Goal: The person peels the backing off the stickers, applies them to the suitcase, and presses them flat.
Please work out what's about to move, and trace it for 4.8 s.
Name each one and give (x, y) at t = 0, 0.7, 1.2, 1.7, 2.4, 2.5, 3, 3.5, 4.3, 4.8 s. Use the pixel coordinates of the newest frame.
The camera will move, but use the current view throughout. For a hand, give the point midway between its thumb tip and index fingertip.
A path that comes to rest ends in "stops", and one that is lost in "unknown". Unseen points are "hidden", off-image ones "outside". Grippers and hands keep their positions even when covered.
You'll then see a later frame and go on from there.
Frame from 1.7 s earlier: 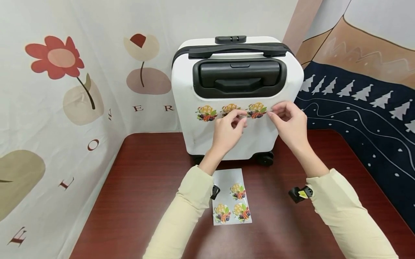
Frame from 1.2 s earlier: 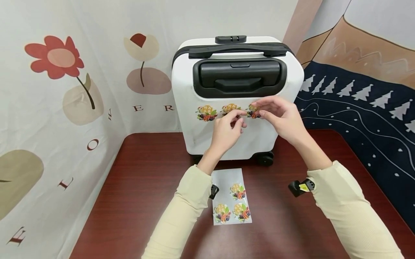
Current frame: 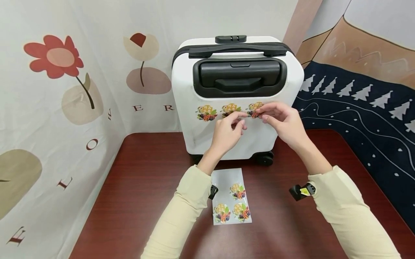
left hand: (241, 118) (241, 119) (241, 122) (242, 121) (241, 123) (239, 124) (228, 139) (217, 155) (205, 177) (204, 184)
right hand: (255, 112) (260, 110) (261, 113) (265, 109) (266, 111) (265, 112) (258, 132) (250, 159) (243, 184) (241, 185)

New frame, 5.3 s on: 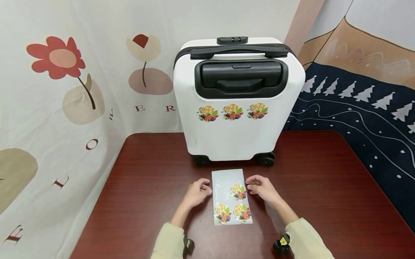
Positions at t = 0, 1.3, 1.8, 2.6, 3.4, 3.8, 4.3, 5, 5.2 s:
left hand: (205, 187) (206, 188) (207, 188) (207, 187) (208, 180) stops
right hand: (242, 184) (242, 183) (242, 185) (242, 184) (244, 177) (245, 177) (244, 177) (239, 182) (240, 183)

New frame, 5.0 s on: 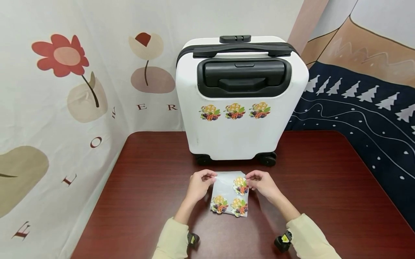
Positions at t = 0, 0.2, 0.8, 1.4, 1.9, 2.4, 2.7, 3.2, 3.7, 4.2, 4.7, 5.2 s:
colorful fruit sticker: (241, 186) (241, 186) (241, 186) (242, 184) (243, 183) (238, 180) (234, 179) (232, 179) (230, 174) (227, 169) (226, 165) (221, 158)
left hand: (210, 178) (210, 178) (210, 178) (208, 181) (207, 182) (216, 179) (219, 179) (218, 178) (216, 174) (213, 169) (212, 166) (207, 158)
right hand: (241, 181) (241, 182) (242, 182) (244, 182) (243, 180) (239, 177) (235, 175) (233, 175) (231, 171) (230, 167) (227, 165) (223, 157)

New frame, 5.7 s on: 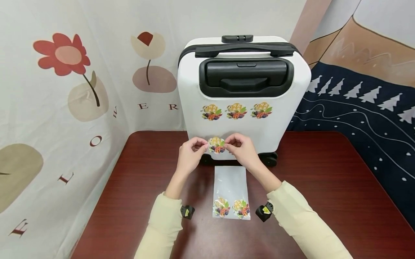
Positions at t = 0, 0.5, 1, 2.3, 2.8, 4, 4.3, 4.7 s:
colorful fruit sticker: (217, 145) (214, 136) (212, 132) (211, 128) stops
left hand: (202, 145) (201, 136) (200, 132) (200, 129) (200, 129) (192, 130) (197, 133) (198, 133)
right hand: (219, 145) (215, 137) (212, 132) (210, 129) (210, 129) (219, 130) (218, 131) (213, 129)

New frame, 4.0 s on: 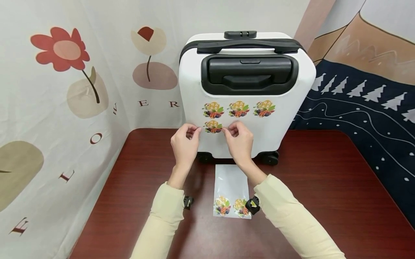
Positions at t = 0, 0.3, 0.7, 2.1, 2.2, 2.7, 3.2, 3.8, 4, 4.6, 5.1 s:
left hand: (193, 128) (198, 131) (199, 131) (200, 132) (200, 132) (200, 132) (199, 132) (200, 132) (200, 134) (202, 137) (203, 150)
right hand: (220, 128) (220, 130) (215, 127) (217, 127) (216, 126) (217, 131) (209, 131) (213, 129) (216, 129) (220, 133) (227, 144)

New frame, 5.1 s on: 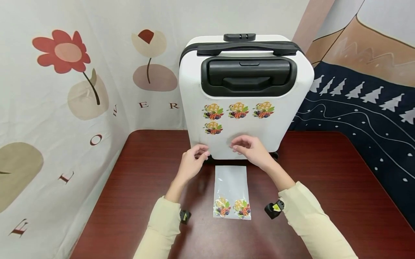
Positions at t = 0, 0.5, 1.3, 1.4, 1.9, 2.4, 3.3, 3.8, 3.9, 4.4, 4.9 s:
left hand: (203, 151) (203, 166) (205, 181) (205, 182) (207, 185) (206, 186) (208, 188) stops
right hand: (227, 146) (237, 165) (246, 184) (246, 185) stops

